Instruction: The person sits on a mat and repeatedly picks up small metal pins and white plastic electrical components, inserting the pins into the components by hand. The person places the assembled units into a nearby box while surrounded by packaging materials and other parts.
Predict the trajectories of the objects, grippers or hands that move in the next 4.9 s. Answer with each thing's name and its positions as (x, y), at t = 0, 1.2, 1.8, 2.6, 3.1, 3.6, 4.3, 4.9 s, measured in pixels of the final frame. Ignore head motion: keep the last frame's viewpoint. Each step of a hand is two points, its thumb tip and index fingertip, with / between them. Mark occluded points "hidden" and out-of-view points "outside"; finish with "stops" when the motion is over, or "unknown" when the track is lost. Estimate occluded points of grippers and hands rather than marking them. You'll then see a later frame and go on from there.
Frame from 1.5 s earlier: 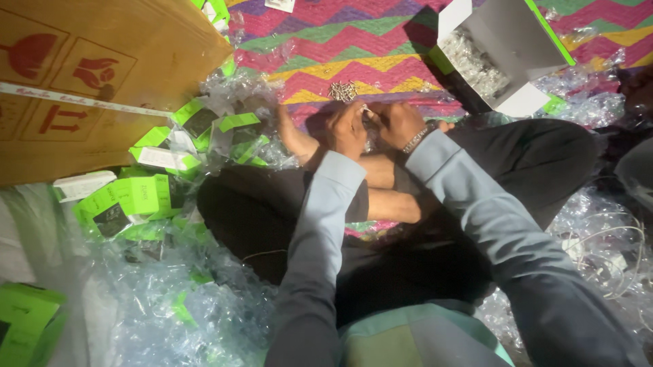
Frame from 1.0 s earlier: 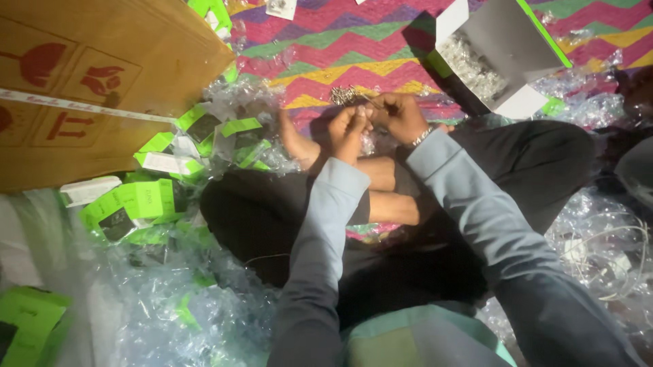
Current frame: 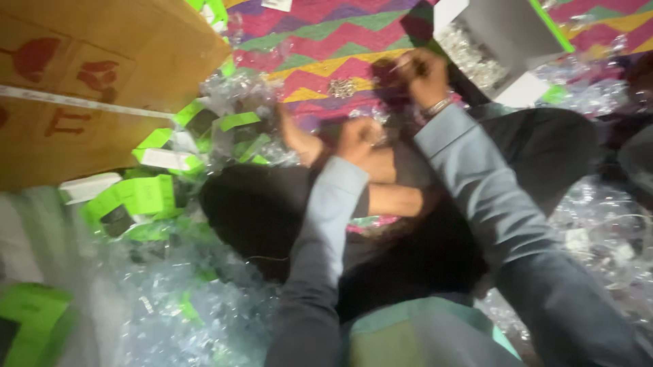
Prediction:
small thin screwdriver: (401, 65) (357, 126) stops
left hand: (379, 126)/(381, 130) (329, 89)/(327, 80) (334, 86)/(333, 81) (332, 85)/(329, 73) (329, 89)/(329, 83) (326, 87)/(324, 76) stops
right hand: (402, 61)/(401, 66) (366, 133)/(370, 129) (365, 133)/(369, 129) (363, 135)/(365, 130) stops

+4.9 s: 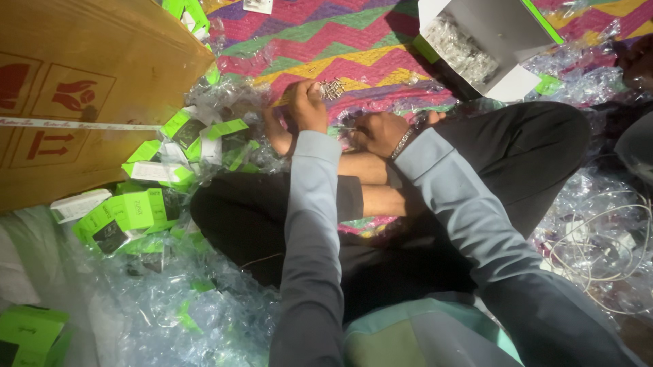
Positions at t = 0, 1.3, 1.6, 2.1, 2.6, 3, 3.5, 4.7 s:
small thin screwdriver: (349, 128) (349, 128) (348, 128) (348, 125) (359, 98) (353, 89) (352, 92) (348, 96)
small metal terminal component: hidden hidden hidden hidden (329, 93) (348, 105) stops
left hand: (316, 86)/(313, 82) (317, 83)/(315, 78) (318, 90)/(318, 82) (322, 83)/(318, 81) (330, 87)/(329, 82) (352, 106)/(353, 109) (342, 101)/(345, 107) (342, 101)/(345, 101)
right hand: (354, 137)/(355, 129) (354, 137)/(353, 130) (354, 136)/(354, 128) (354, 134)/(356, 130) (358, 112)/(360, 102) (352, 106)/(353, 101) stops

